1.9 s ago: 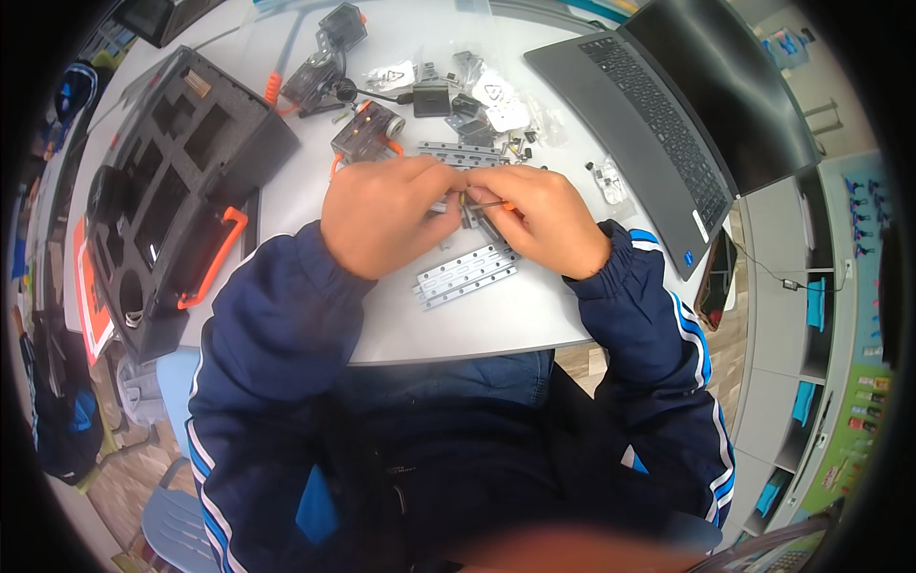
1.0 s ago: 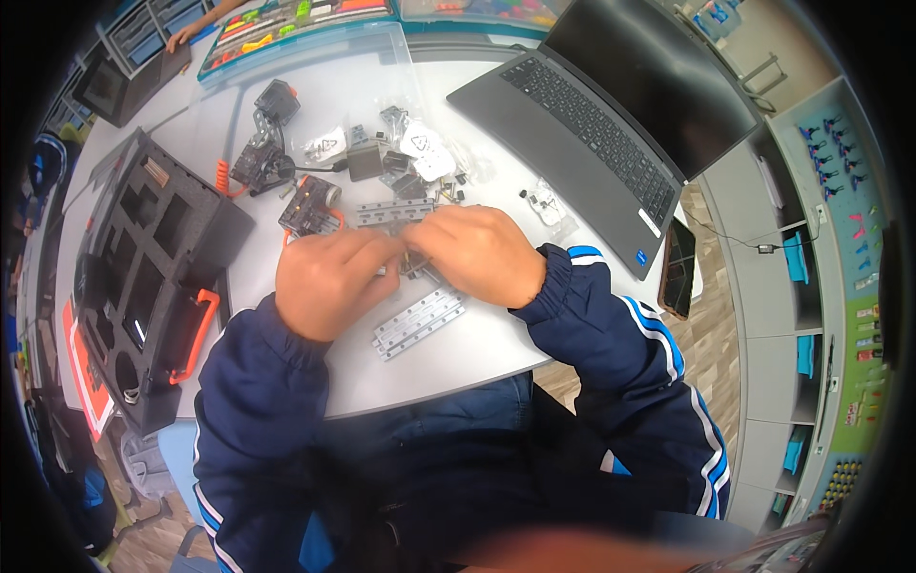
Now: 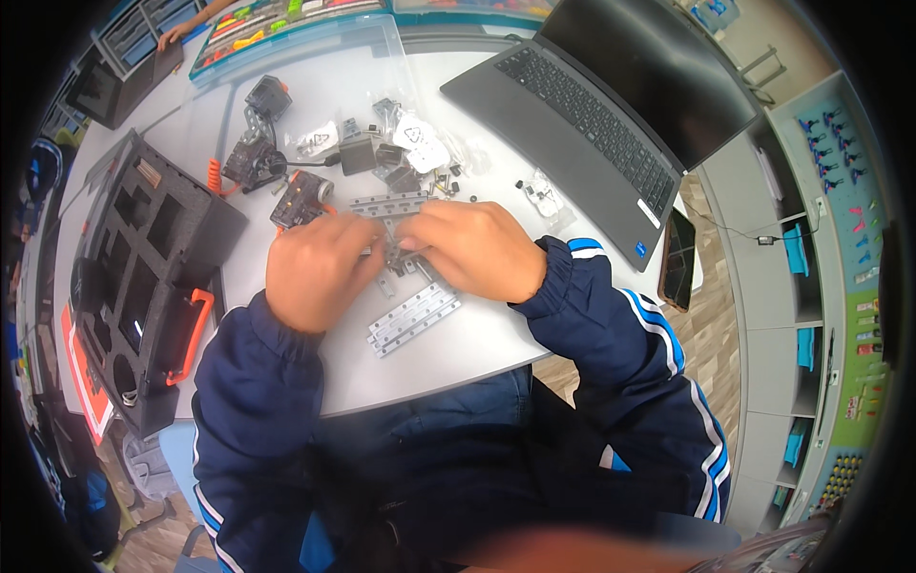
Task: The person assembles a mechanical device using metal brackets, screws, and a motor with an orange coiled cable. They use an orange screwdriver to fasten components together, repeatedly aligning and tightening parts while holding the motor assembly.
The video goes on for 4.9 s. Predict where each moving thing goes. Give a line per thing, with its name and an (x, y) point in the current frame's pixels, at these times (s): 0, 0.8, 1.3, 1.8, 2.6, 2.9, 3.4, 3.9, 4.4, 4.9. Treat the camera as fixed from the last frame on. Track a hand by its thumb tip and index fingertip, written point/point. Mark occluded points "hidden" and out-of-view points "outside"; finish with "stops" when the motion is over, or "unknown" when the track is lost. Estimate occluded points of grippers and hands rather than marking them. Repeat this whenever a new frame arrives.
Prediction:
orange screwdriver: hidden (465, 215) (477, 203) (483, 192) (468, 210) (468, 231) (467, 228) (467, 226) (466, 224) (495, 192)
small square perforated metal bracket: (399, 251) (416, 225) (416, 209) (417, 204) (413, 238) (412, 246) (421, 247) (420, 255) (428, 231) (423, 228)
left hand: (375, 245)/(372, 236) (377, 231)/(368, 222) (374, 234)/(364, 224) (389, 231)/(379, 209) (390, 253)/(390, 219) (389, 263)/(392, 235) (386, 260)/(387, 248) (385, 248)/(390, 239) (392, 260)/(400, 220) (416, 282)/(407, 222)
right hand: (422, 247)/(414, 239) (420, 214)/(428, 209) (427, 202)/(430, 202) (434, 202)/(433, 206) (427, 230)/(429, 235) (423, 245)/(425, 235) (457, 229)/(428, 236) (439, 237)/(420, 241) (462, 208)/(430, 203) (458, 187)/(452, 179)

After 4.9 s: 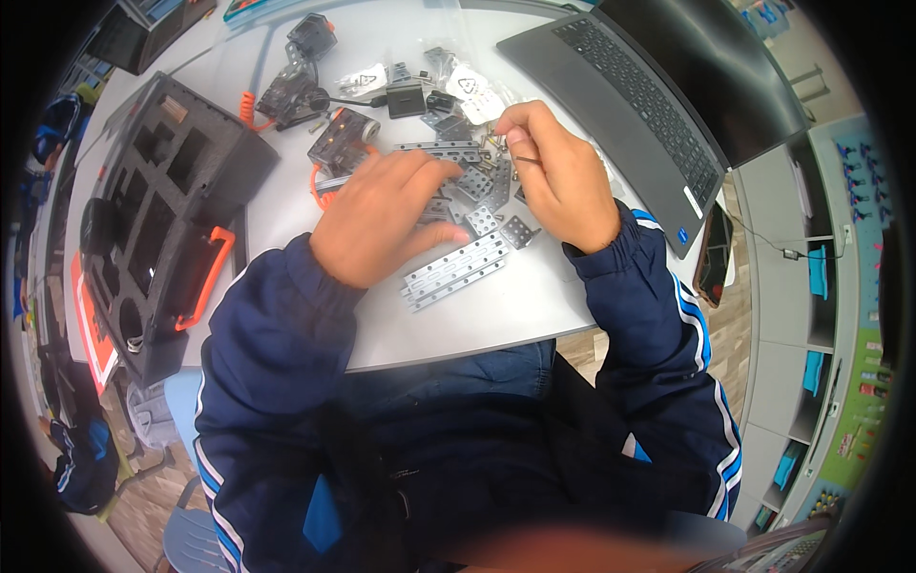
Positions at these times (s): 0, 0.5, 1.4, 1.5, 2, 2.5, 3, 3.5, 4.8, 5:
orange screwdriver: (549, 154) (580, 127) (553, 98) (548, 91) (482, 90) (468, 130) (483, 135) (470, 141) (491, 158) (492, 157)
motor assembly with orange coiled cable: (343, 140) (337, 139) (321, 95) (309, 81) (344, 89) (345, 116) (354, 117) (361, 123) (387, 150) (376, 140)
left hand: (459, 236)/(457, 171) (359, 130)/(341, 104) (314, 104)/(311, 100) (294, 94)/(317, 83) (370, 135)/(368, 72) (370, 153)/(356, 86) (376, 147)/(364, 86) (368, 158)/(364, 95) (379, 154)/(384, 120) (365, 169)/(384, 109)
right hand: (515, 142)/(509, 133) (540, 118)/(555, 117) (534, 110)/(513, 107) (530, 98)/(507, 96) (488, 97)/(462, 90) (465, 128)/(452, 131) (469, 135)/(463, 153) (473, 127)/(463, 158) (481, 133)/(499, 181) (482, 131)/(500, 181)

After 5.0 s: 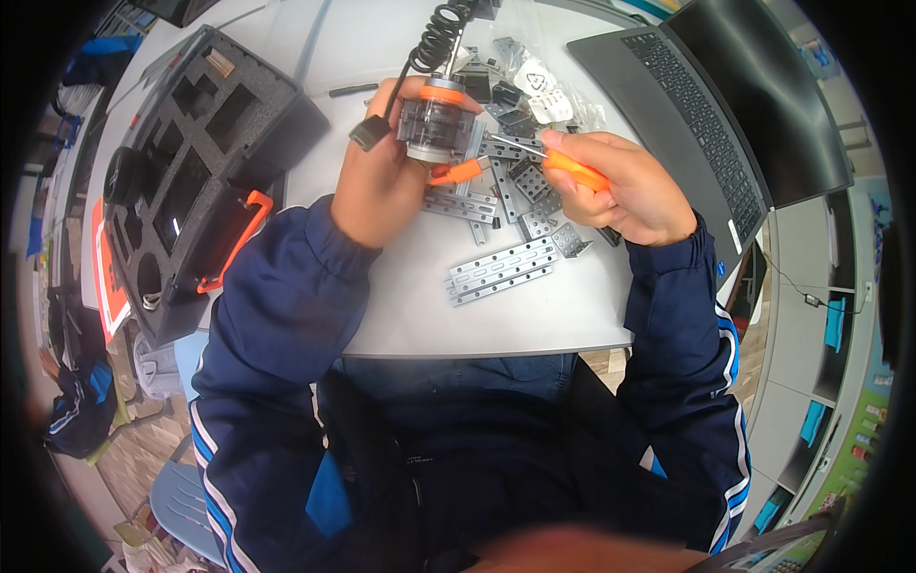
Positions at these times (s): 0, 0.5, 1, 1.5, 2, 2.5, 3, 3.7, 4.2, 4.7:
orange screwdriver: (558, 162) (557, 165) (561, 170) (538, 163) (558, 164) (547, 146) (552, 130) (539, 135) (544, 136) (548, 141)
motor assembly with orange coiled cable: (437, 123) (436, 125) (439, 140) (448, 153) (443, 138) (428, 104) (430, 100) (432, 104) (438, 104) (442, 105)
left hand: (422, 151)/(453, 94) (427, 152)/(451, 95) (452, 144)/(451, 106) (461, 159)/(464, 113) (443, 145)/(446, 94) (427, 150)/(433, 88) (434, 145)/(428, 93) (431, 146)/(431, 88) (428, 138)/(434, 85) (432, 150)/(438, 92)
right hand: (552, 134)/(563, 188) (552, 136)/(563, 189) (556, 139)/(572, 193) (546, 153)/(576, 219) (530, 181)/(562, 182) (572, 121)/(538, 166) (556, 133)/(553, 124) (536, 155)/(546, 140) (536, 146)/(555, 135) (540, 144)/(557, 126)

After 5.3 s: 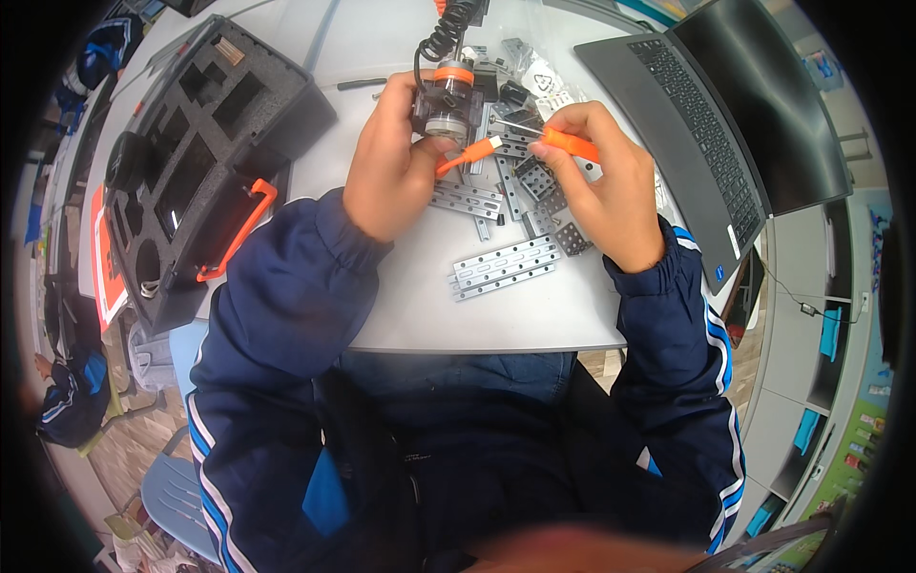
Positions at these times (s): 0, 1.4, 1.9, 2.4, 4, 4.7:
orange screwdriver: (555, 139) (543, 170) (546, 179) (551, 181) (536, 147) (536, 162)
motor assembly with orange coiled cable: (449, 102) (464, 113) (465, 115) (465, 113) (451, 106) (473, 130)
left hand: (438, 142)/(447, 85) (453, 150)/(462, 88) (460, 158)/(465, 100) (459, 158)/(465, 102) (468, 143)/(465, 83) (450, 150)/(467, 104)
right hand: (541, 145)/(555, 132) (507, 171)/(513, 151) (516, 178)/(522, 159) (522, 178)/(525, 155) (547, 145)/(523, 148) (545, 155)/(537, 200)

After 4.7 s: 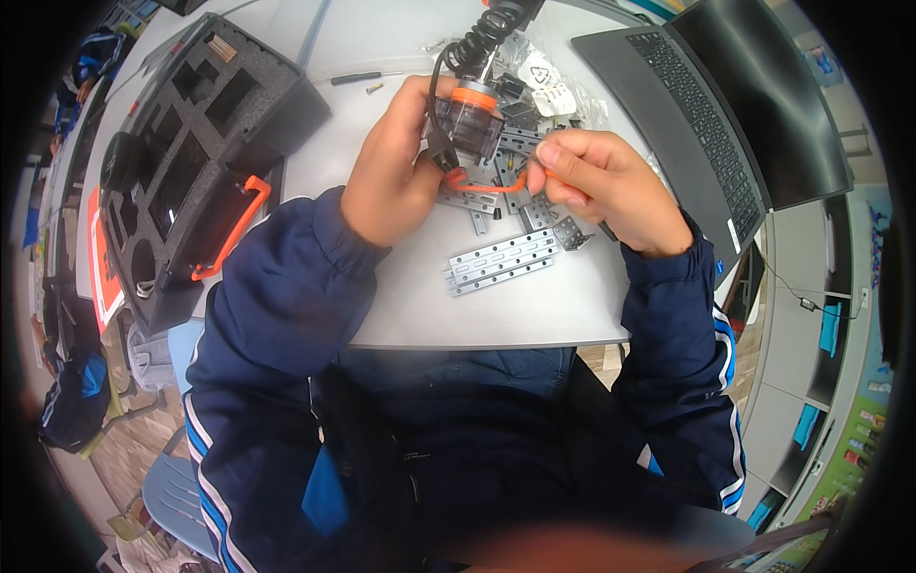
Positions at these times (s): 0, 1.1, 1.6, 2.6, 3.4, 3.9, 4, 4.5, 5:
orange screwdriver: (532, 155) (555, 163) (522, 141) (521, 154) (558, 188) (522, 142) (532, 152) (555, 173) (547, 143)
motor assembly with orange coiled cable: (468, 123) (457, 118) (451, 124) (463, 125) (437, 108) (446, 105) (440, 98) (421, 88) (428, 96)
left hand: (445, 143)/(462, 96) (428, 145)/(459, 86) (449, 146)/(451, 91) (433, 151)/(457, 87) (440, 130)/(457, 84) (429, 130)/(447, 80) stops
right hand: (542, 148)/(534, 193) (531, 168)/(524, 175) (545, 166)/(535, 146) (533, 166)/(542, 165) (541, 157)/(537, 206) (528, 167)/(548, 159) (516, 160)/(536, 154) (554, 148)/(522, 181) (556, 126)/(524, 167)

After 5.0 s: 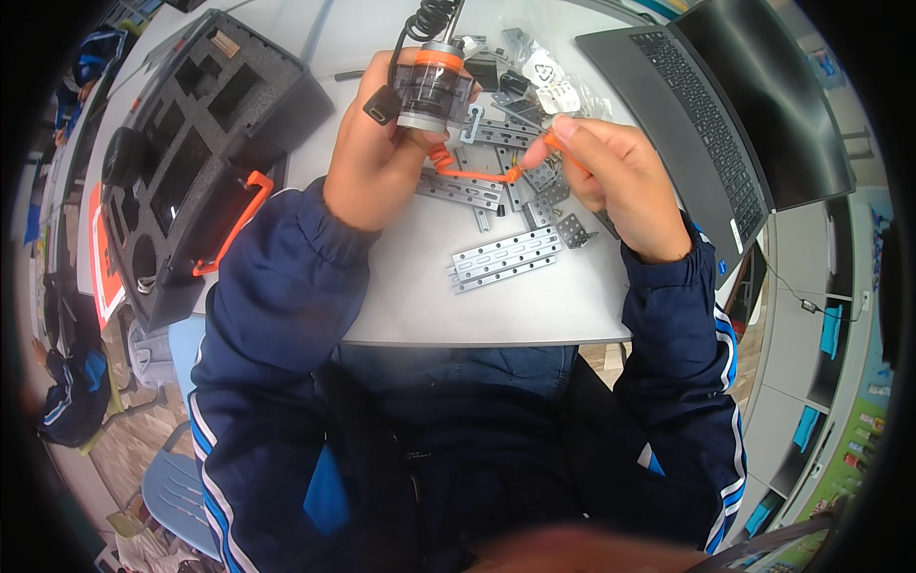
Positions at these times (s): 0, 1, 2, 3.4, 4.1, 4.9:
orange screwdriver: (551, 140) (570, 159) (549, 153) (544, 129) stops
left hand: (438, 129)/(447, 70) (445, 131)/(453, 76) (433, 128)/(453, 73) (417, 131)/(437, 74) stops
right hand: (560, 124)/(528, 164) (570, 122)/(581, 188) (554, 142)/(556, 181) (558, 128)/(559, 151) (548, 140)/(551, 134) (544, 145)/(558, 129)

